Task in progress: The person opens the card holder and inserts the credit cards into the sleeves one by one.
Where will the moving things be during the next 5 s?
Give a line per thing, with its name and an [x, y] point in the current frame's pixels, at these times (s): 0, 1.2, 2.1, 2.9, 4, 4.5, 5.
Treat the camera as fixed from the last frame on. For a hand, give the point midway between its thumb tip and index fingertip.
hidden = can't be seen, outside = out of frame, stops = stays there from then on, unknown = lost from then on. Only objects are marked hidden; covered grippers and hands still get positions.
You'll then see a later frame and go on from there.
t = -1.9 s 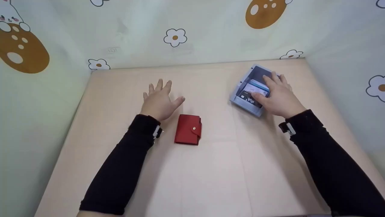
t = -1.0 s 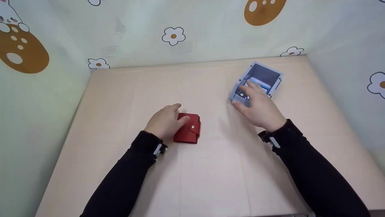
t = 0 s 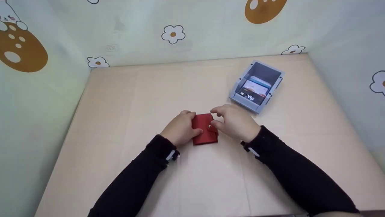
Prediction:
red card holder: [205, 129] [210, 129] [212, 129] [217, 129] [218, 128] [219, 128] [214, 128]
left hand: [196, 123] [207, 132] [206, 132] [219, 131] [220, 133] [219, 134] [213, 129]
right hand: [209, 119] [210, 128] [223, 127] [226, 124] [231, 124] stops

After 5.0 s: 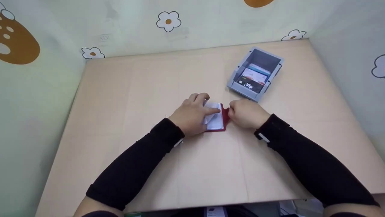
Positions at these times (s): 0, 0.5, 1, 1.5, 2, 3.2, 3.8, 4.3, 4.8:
red card holder: [212, 118] [208, 118] [212, 118] [210, 118] [206, 117] [203, 116] [206, 116] stops
left hand: [211, 118] [205, 120] [207, 123] [211, 120] [198, 116] [193, 115] [203, 120] [205, 122] [204, 126]
right hand: [230, 114] [229, 115] [228, 115] [229, 116] [231, 116] [233, 114] [233, 115] [237, 105] [251, 87]

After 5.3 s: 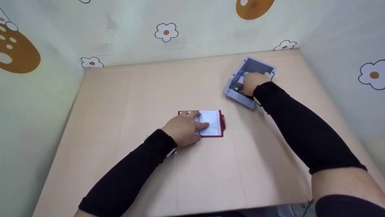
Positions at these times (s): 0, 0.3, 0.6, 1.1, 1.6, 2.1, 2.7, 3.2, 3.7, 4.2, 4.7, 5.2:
black VIP card: [240, 89] [240, 88] [240, 87] [243, 83] [243, 77] [215, 107] [202, 115] [194, 122] stops
left hand: [201, 131] [201, 132] [201, 132] [202, 132] [202, 131] [203, 115] [195, 116] [188, 112] stops
right hand: [246, 91] [246, 90] [246, 89] [245, 81] [244, 77] [216, 105] [208, 117] [209, 125] stops

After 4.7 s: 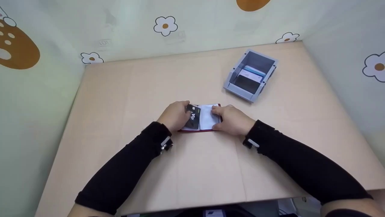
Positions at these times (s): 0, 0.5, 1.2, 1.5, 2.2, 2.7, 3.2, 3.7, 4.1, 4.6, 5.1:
black VIP card: [193, 116] [194, 116] [193, 117] [193, 117] [193, 119] [191, 125] [189, 122] [191, 126] [191, 127] [190, 123] [189, 118]
left hand: [188, 108] [189, 107] [187, 108] [187, 109] [189, 110] [189, 116] [186, 115] [189, 115] [189, 118] [185, 113] [186, 108]
right hand: [209, 122] [209, 122] [207, 120] [205, 120] [205, 119] [206, 119] [207, 119] [206, 118] [205, 118] [210, 114] [208, 115]

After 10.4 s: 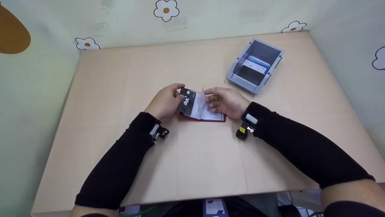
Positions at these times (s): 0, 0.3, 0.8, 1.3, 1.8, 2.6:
red card holder: [202, 107] [202, 108] [200, 108] [196, 107] [193, 108] [203, 107]
black VIP card: [186, 102] [181, 85] [209, 96] [205, 104] [200, 105] [193, 105]
left hand: [181, 92] [176, 79] [189, 95] [185, 102] [186, 103] [198, 111]
right hand: [205, 95] [199, 103] [209, 100] [206, 104] [201, 103] [215, 110]

